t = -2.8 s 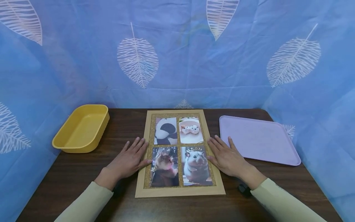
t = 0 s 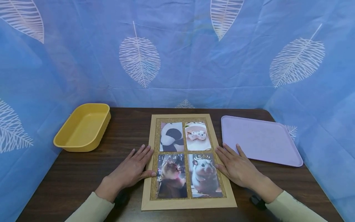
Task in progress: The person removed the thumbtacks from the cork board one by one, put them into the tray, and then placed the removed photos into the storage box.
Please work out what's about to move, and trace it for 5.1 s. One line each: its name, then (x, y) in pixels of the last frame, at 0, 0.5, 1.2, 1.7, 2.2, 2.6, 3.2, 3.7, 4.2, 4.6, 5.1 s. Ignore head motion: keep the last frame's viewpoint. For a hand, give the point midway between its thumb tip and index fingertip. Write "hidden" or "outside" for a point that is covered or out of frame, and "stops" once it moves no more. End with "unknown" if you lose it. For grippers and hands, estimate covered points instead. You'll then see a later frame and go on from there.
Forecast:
yellow plastic storage box: (83, 127) (83, 127) (84, 125) (84, 125) (94, 131) (99, 139) (106, 148) (100, 158) stops

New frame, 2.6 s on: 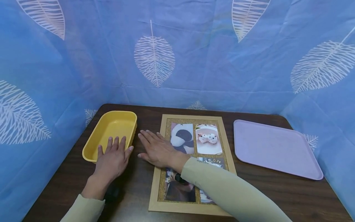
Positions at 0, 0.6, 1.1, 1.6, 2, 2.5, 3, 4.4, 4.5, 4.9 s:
yellow plastic storage box: (111, 136) (118, 145) (111, 155) stops
left hand: (132, 143) (142, 161) (138, 170) (140, 171) (156, 150) (188, 136) (185, 137) (184, 139) unknown
right hand: (143, 144) (142, 148) (139, 158) (141, 159) (159, 150) (208, 138) (220, 142) (208, 124) (202, 121) (190, 118)

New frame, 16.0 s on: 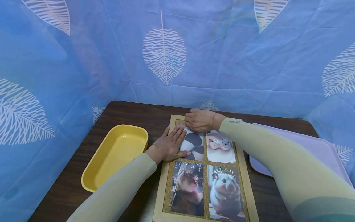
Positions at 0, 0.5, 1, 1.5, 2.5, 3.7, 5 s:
right hand: (193, 125) (193, 125) (193, 124) (195, 123) (235, 127) (278, 151) (268, 146)

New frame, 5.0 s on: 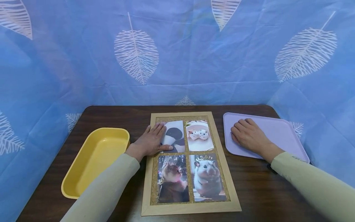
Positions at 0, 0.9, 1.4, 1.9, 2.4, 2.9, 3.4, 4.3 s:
panda photo: (173, 136) (173, 136) (173, 136) (172, 136) (172, 135) (171, 135) (171, 136) (170, 128)
left hand: (174, 136) (174, 120) (165, 112) (166, 111) (168, 117) (169, 124) (170, 127) (167, 119)
right hand: (239, 132) (188, 135) (185, 141) stops

